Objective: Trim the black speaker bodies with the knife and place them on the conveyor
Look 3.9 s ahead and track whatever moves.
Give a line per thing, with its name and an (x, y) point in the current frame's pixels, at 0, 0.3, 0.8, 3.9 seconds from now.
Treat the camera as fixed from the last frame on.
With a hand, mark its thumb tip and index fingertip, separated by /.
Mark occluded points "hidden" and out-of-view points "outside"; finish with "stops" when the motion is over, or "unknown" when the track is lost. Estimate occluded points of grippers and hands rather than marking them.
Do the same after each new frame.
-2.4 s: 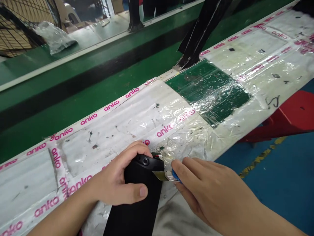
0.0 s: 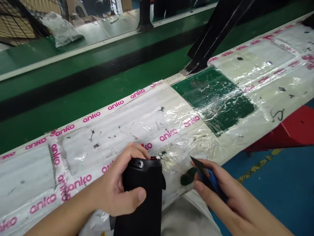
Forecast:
blue utility knife: hidden (200, 173) (173, 178) hidden
left hand: (147, 193)/(148, 167) (134, 189)/(151, 161) (148, 196)/(159, 165) (144, 188)/(156, 166)

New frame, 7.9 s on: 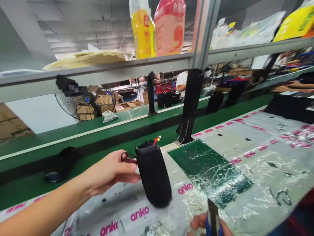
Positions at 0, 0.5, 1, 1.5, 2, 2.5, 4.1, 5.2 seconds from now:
black speaker body: (154, 175) outside outside outside outside outside outside outside
left hand: (142, 166)/(136, 162) (133, 221)/(120, 231) outside/(163, 222) outside/(172, 215) outside/(173, 218) outside/(173, 217) outside/(161, 214) outside/(154, 221)

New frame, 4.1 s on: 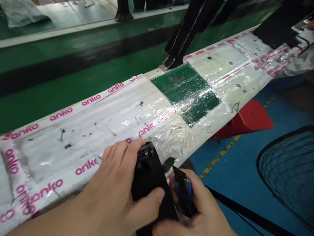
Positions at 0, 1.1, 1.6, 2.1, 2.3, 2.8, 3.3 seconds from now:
blue utility knife: (184, 191) hidden hidden hidden (161, 173) (161, 175) (160, 170)
black speaker body: (151, 187) (135, 189) (138, 182) (127, 191) (127, 189) (128, 186) (130, 188)
left hand: (152, 183)/(149, 145) (155, 190)/(139, 151) (139, 197)/(137, 150) (139, 212)/(139, 169) (139, 210)/(139, 168) (141, 209)/(136, 171) (145, 205)/(142, 171)

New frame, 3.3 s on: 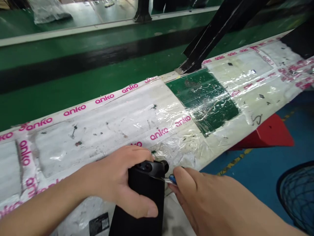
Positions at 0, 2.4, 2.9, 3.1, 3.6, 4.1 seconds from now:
blue utility knife: (171, 180) hidden hidden hidden (171, 178) (196, 180)
left hand: (159, 222)/(154, 180) outside/(142, 183) outside/(142, 183) (165, 231)/(142, 184) (163, 224)/(138, 184) (158, 227)/(145, 184)

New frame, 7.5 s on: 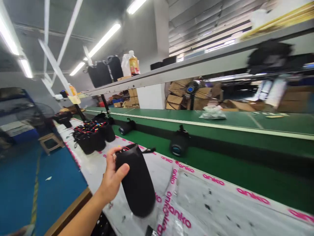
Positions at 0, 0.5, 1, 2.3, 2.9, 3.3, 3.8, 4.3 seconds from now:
black speaker body: (136, 180) outside outside outside hidden outside outside outside
left hand: (125, 160)/(120, 148) outside unknown

